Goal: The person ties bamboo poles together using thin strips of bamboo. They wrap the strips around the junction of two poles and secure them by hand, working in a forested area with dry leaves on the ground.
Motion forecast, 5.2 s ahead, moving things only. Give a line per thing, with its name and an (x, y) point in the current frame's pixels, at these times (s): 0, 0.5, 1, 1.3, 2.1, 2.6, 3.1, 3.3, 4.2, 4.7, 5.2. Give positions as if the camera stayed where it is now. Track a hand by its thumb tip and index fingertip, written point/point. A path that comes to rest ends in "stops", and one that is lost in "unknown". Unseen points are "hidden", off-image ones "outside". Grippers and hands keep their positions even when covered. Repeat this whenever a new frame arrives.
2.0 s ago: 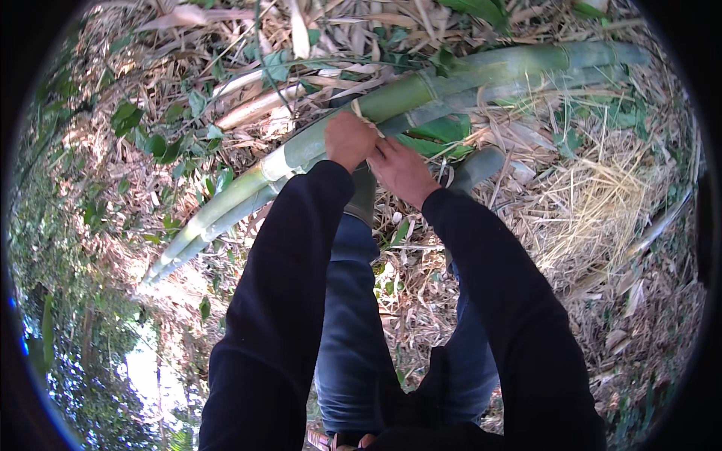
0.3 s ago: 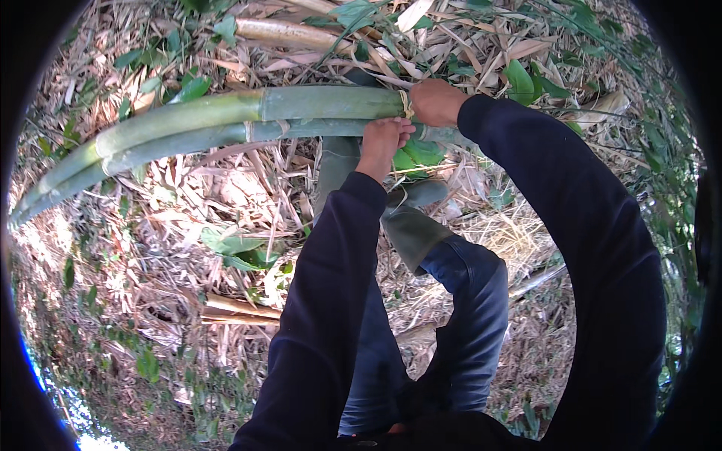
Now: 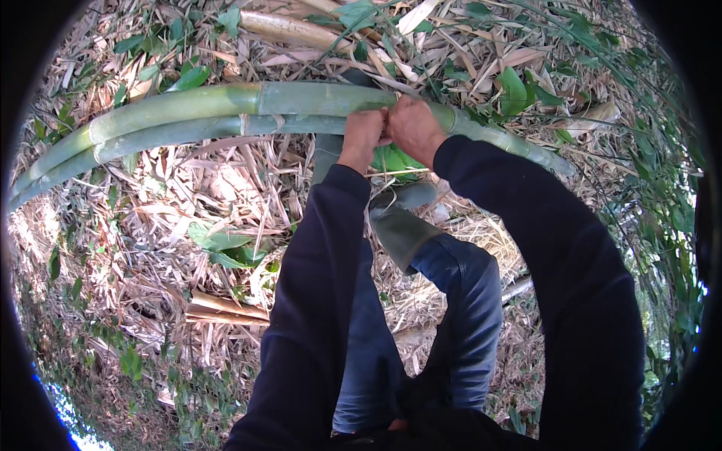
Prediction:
thin pale bamboo strip: (395, 104) (377, 105) (384, 108) (379, 109) (380, 109) (375, 112) (372, 101) (374, 106) stops
left hand: (384, 106)/(392, 115) (372, 102)/(366, 100) (372, 121)/(361, 114) (373, 118)/(363, 124) (368, 125)/(359, 119) (369, 113)/(358, 109) (376, 100)/(369, 91) (374, 99)/(361, 91) (372, 105)/(358, 102) stops
right hand: (403, 129)/(405, 122) (380, 122)/(382, 108) (390, 139)/(390, 131) (384, 129)/(381, 129) (382, 139)/(385, 122) (371, 113)/(356, 113) (361, 112)/(349, 116) (372, 114)/(362, 121) (369, 125)/(373, 124) (368, 113)/(365, 108) (374, 116)/(372, 116)

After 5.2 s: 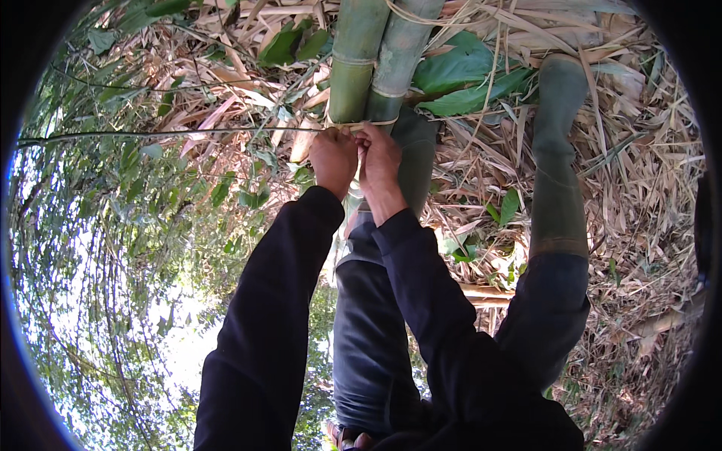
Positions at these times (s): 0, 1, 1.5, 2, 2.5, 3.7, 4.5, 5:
thin pale bamboo strip: (352, 127) (353, 130) (353, 131) (361, 130) (369, 125) (357, 121) (357, 117) (354, 114)
left hand: (344, 130)/(346, 143) (335, 124)/(349, 132) (341, 131)/(351, 129) (344, 122)/(357, 126) (341, 123)/(358, 130) (356, 116)/(370, 127) (365, 118)/(379, 125) (366, 115)/(378, 123)
right hand: (365, 124)/(363, 128) (368, 126)/(364, 131) (372, 125)/(364, 127) (376, 121)/(369, 129) (387, 123)/(382, 130) (365, 116)/(370, 115) (354, 104)/(341, 99) (343, 102)/(337, 97)

